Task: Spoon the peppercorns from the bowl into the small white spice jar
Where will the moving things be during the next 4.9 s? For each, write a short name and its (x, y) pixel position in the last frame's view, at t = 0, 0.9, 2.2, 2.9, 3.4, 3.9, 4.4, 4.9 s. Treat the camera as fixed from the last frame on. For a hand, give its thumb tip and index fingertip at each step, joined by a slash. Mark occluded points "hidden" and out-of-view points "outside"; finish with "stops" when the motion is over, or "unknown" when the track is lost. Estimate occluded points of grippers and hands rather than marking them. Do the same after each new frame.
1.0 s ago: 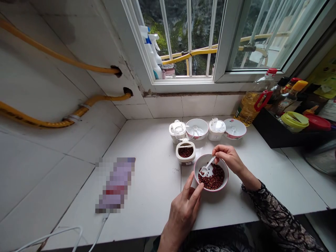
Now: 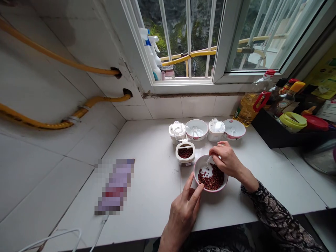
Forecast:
small white plastic spoon: (208, 162) (205, 160) (207, 168) (198, 149) (207, 158) (206, 171) (210, 165) (209, 164)
right hand: (213, 154)/(210, 158) (213, 150)/(211, 152) (213, 158)/(210, 162) (211, 146)/(208, 146) (217, 151)/(212, 155) (212, 160)/(208, 165) (216, 154)/(213, 159) (216, 153)/(214, 155)

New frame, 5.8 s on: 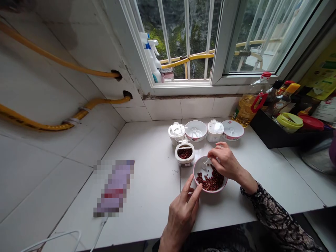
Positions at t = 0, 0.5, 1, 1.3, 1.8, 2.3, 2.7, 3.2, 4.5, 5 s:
small white plastic spoon: (207, 162) (207, 168) (206, 161) (195, 150) (207, 163) (208, 167) (209, 165) (195, 147) (208, 166) (208, 166)
right hand: (212, 157)/(208, 160) (213, 158)/(210, 160) (213, 151)/(211, 153) (206, 149)/(202, 149) (212, 156)/(209, 160) (214, 157)/(211, 160) (215, 154)/(213, 157) (207, 145)/(204, 146) (216, 155)/(213, 157) (215, 155)/(212, 160)

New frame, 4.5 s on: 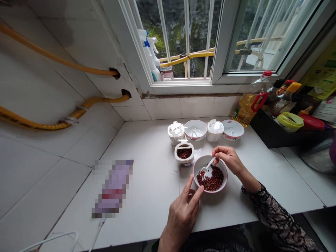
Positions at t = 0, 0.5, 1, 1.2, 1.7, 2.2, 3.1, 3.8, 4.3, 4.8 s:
small white plastic spoon: (208, 166) (208, 166) (207, 165) (205, 159) (197, 151) (204, 173) (201, 153) (209, 162) (208, 168) (205, 160)
right hand: (216, 155)/(213, 157) (215, 155)/(212, 159) (216, 154)/(213, 156) (214, 150)/(212, 151) (210, 150)/(204, 152) (210, 163)/(206, 168) (212, 148)/(210, 149) (216, 155)/(212, 159) (214, 158)/(211, 161) (214, 152)/(212, 153)

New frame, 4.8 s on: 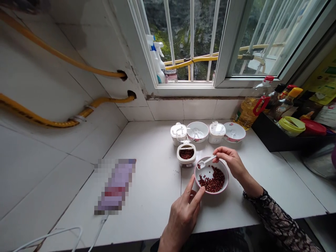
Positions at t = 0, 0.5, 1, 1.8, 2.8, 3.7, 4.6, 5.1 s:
small white plastic spoon: (207, 161) (196, 150) (206, 175) (210, 168) (207, 164) (205, 170) (211, 170) (196, 149)
right hand: (215, 153)/(213, 155) (211, 152)/(205, 153) (212, 166)/(208, 172) (216, 159)/(213, 163) (216, 155)/(214, 157) (214, 164)/(210, 169) (219, 161)/(217, 163) (207, 147)/(203, 149)

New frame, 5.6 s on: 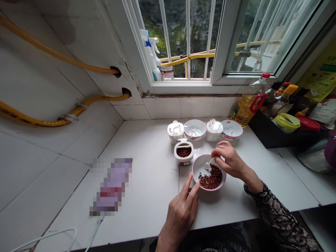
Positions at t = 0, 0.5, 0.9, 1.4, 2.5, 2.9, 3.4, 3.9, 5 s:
small white plastic spoon: (209, 163) (207, 168) (208, 166) (209, 166) (191, 150) (207, 163) (207, 168) (208, 163) (190, 151)
right hand: (216, 156)/(213, 161) (215, 158)/(212, 163) (217, 156)/(214, 159) (217, 156)/(214, 159) (203, 150)/(197, 154) (215, 156)/(211, 161) (215, 158)/(212, 161) (216, 154)/(215, 157) (201, 151)/(192, 154)

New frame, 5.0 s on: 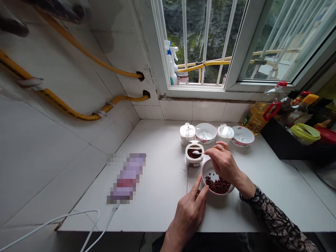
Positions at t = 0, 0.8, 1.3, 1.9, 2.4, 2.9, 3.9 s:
small white plastic spoon: (201, 153) (208, 156) (214, 176) (218, 170) (207, 149) (217, 162) (217, 169)
right hand: (211, 154)/(203, 156) (222, 156)/(217, 158) (220, 168)/(216, 174) (226, 161)/(224, 163) (219, 147)/(217, 148) (226, 157)/(222, 161) (226, 161)/(222, 163)

